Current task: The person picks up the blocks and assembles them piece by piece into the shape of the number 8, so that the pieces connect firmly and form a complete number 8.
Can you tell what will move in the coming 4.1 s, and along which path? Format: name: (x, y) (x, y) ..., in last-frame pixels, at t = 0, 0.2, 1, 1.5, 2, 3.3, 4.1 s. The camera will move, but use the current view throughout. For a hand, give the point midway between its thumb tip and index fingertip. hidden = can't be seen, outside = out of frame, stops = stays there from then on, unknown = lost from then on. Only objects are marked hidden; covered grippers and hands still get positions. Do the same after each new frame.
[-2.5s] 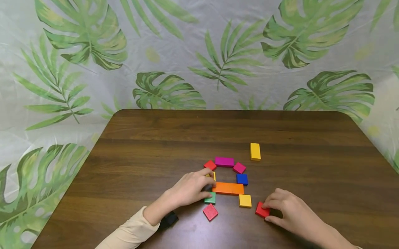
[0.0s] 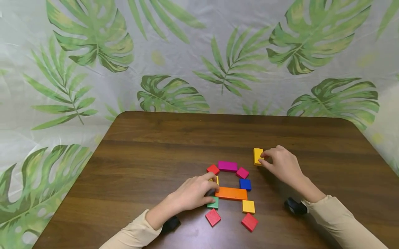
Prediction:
yellow rectangular block: (259, 156) (258, 157) (262, 158) (273, 176) (280, 200) (247, 245) hidden
right hand: (263, 160) (262, 157) (266, 160) (275, 177) (282, 202) (249, 245) unknown

